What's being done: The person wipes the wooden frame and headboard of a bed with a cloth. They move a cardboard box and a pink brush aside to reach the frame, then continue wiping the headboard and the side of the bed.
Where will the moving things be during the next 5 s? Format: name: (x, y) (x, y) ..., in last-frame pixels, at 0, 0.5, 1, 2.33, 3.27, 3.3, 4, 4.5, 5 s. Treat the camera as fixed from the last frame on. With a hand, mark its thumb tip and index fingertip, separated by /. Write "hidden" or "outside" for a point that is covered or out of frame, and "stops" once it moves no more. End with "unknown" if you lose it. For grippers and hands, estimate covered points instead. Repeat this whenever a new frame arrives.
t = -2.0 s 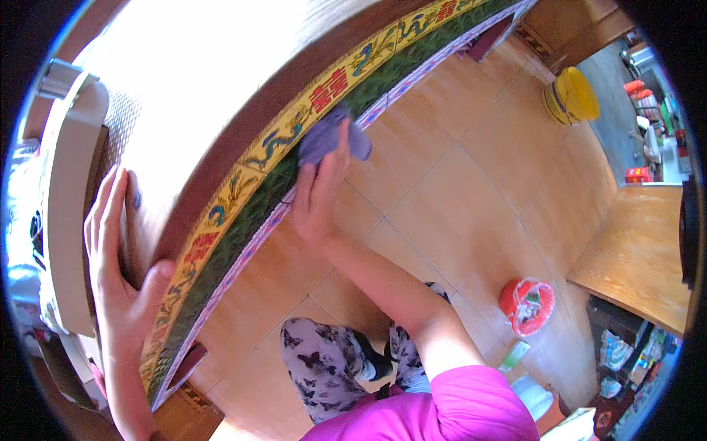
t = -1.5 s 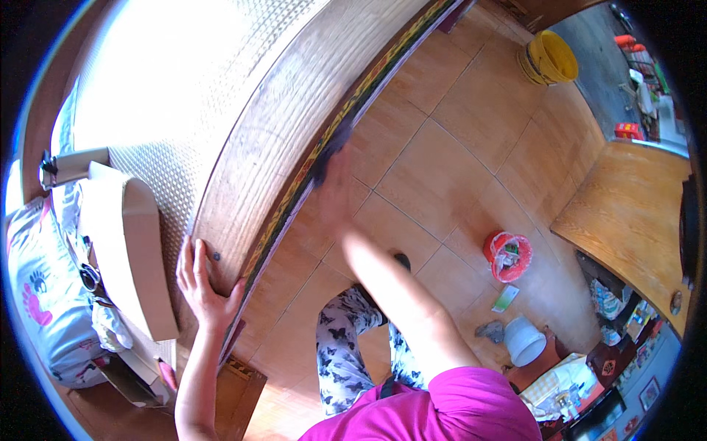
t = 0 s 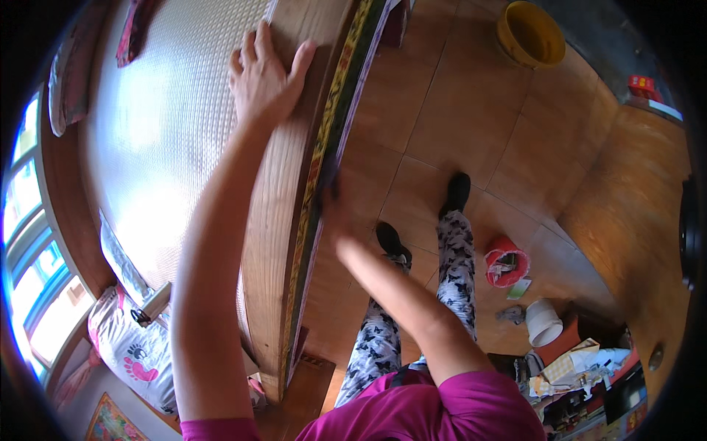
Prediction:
blue-purple cloth: (329, 182) (364, 73) (320, 207) (372, 18) (373, 46) (362, 66) (385, 20) (359, 88) (375, 53)
left hand: (310, 49)/(261, 24) (303, 66)/(264, 38) (293, 77)/(257, 47) (294, 75)/(257, 46) (295, 69)/(259, 43) (295, 70)/(259, 43) (297, 75)/(261, 45) (302, 77)/(263, 48) (304, 85)/(263, 53)
right hand: (326, 186)/(331, 166) (364, 72)/(369, 61) (319, 196)/(318, 188) (381, 24)/(376, 17) (364, 62)/(368, 55) (358, 79)/(361, 71) (382, 19)/(384, 16) (354, 94)/(359, 77) (369, 55)/(373, 47)

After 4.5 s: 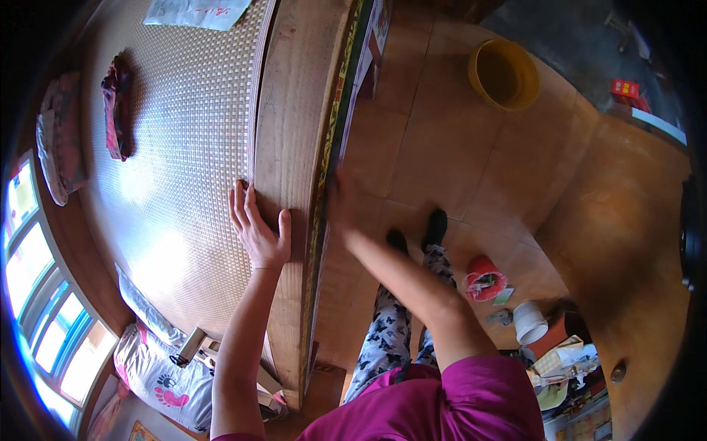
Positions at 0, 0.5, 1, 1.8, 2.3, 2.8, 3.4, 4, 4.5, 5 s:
blue-purple cloth: (335, 176) (344, 144) (325, 196) hidden hidden (312, 182) outside (330, 73) outside (340, 57)
left hand: (286, 208)/(249, 185) (289, 215)/(250, 189) (233, 71)/(205, 87) (229, 102)/(203, 109) (226, 104)/(201, 110) (219, 105)/(198, 108) (214, 112)/(194, 114) (213, 121)/(193, 122) stops
right hand: (331, 184)/(333, 164) (339, 149)/(342, 136) (322, 188)/(325, 177) outside outside (316, 178)/(311, 161) (328, 11)/outside (328, 67)/(325, 60) outside (352, 35)/(356, 33)

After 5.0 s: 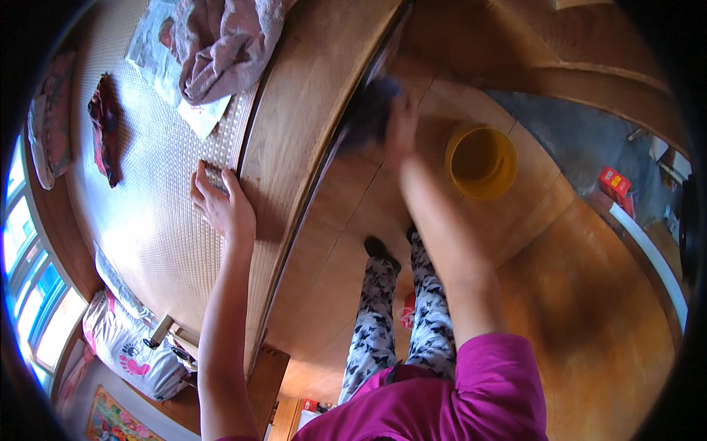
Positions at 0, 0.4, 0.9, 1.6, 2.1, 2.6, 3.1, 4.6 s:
blue-purple cloth: (370, 112) (381, 72) (350, 149) (284, 287) (359, 112) (323, 263) (424, 50) outside
left hand: (227, 171)/(199, 165) (227, 163)/(200, 157) (228, 158)/(200, 152) (232, 150)/(200, 145) (231, 149)/(198, 146) (234, 155)/(202, 151) (246, 158)/(210, 152) (245, 163)/(214, 154)
right hand: (392, 95)/(396, 86) (365, 85)/(380, 72) (357, 138)/(359, 124) (289, 268)/(286, 258) (348, 124)/(355, 109) (332, 253)/(326, 249) (413, 47)/(427, 40) outside

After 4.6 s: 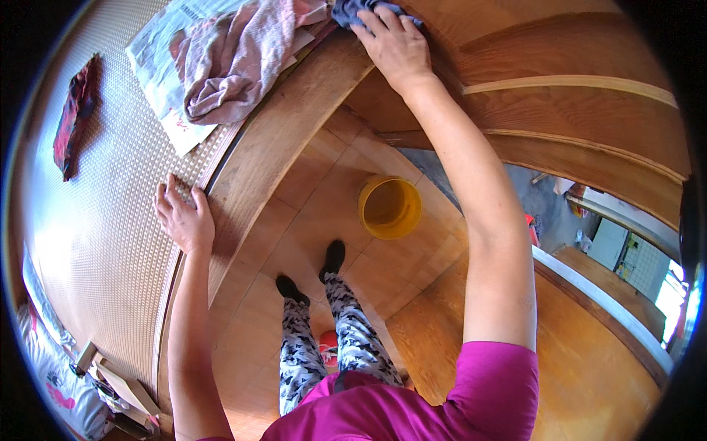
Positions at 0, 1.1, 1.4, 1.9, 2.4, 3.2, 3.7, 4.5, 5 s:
blue-purple cloth: (367, 13) (409, 63) (371, 24) (355, 21) (371, 49) (346, 34) (247, 209) (202, 284) (267, 154)
right hand: (376, 38)/(359, 24) (406, 84)/(396, 72) (375, 50)/(363, 37) (367, 43)/(351, 27) (371, 66)/(368, 45) (343, 50)/(346, 27) (260, 221)/(244, 216) (207, 304)/(194, 299) (260, 162)/(265, 140)

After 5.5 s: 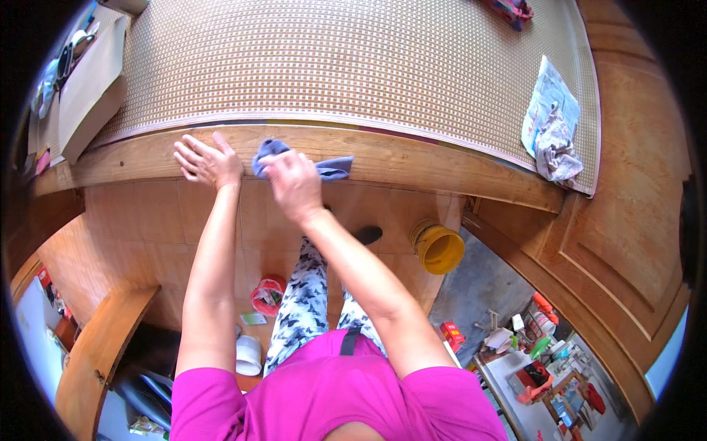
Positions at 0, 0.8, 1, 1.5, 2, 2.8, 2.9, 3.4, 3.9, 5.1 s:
blue-purple cloth: (289, 162) (362, 129) (349, 135) (503, 167) (314, 121) (310, 128) (245, 135) (376, 150) (324, 142) (183, 140)
large plain cardboard box: (93, 94) (93, 94) (93, 94) (93, 94) (93, 94) (93, 94) (93, 94) (76, 99) (80, 93) (85, 91)
left hand: (218, 131)/(183, 134) (224, 309)/(221, 301) (259, 321)/(254, 312) (233, 357)/(238, 352) (219, 335)/(230, 340) (168, 302)/(168, 301) (147, 279)/(148, 275) (80, 138)/(106, 150) (78, 119)/(92, 119) (128, 294)/(137, 294)
right hand: (267, 170)/(270, 165) (332, 156)/(347, 124) (346, 151)/(334, 136) (493, 170)/(505, 158) (300, 145)/(299, 120) (299, 146)/(305, 121) (237, 159)/(231, 133) (379, 156)/(403, 133) (317, 159)/(326, 128) (183, 158)/(183, 127)

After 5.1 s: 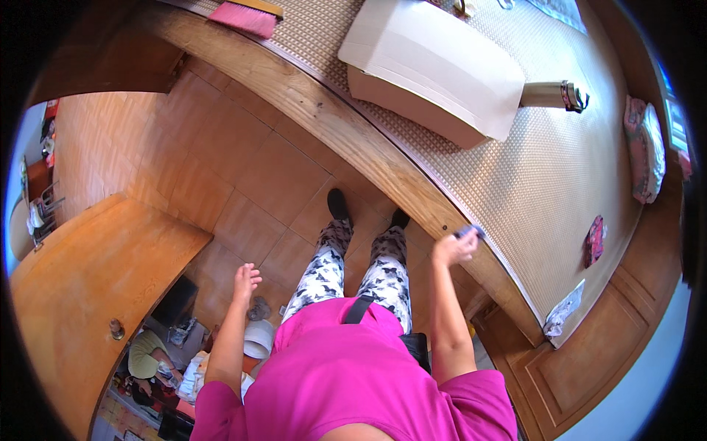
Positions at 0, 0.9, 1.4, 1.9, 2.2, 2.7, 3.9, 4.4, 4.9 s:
blue-purple cloth: (468, 234) (424, 175) (289, 80) (404, 160) (384, 147) (294, 70) (267, 70) (273, 72) (392, 182)
pink brush with wooden handle: (245, 15) (245, 15) (245, 15) (251, 16) outside outside stops
left hand: (246, 263)/(253, 265) (244, 261)/(250, 264) (221, 112)/(219, 105) (253, 37)/(226, 11) (290, 11)/outside (183, 22)/(159, 32) (180, 20)/(157, 32) (186, 19)/(163, 29) (181, 18)/(159, 30)
right hand: (457, 241)/(476, 227) (421, 198)/(419, 168) (272, 93)/(259, 68) (390, 176)/(404, 149) (370, 166)/(378, 135) (271, 86)/(280, 60) (248, 80)/(252, 60) (248, 69)/(259, 56) (383, 180)/(396, 176)

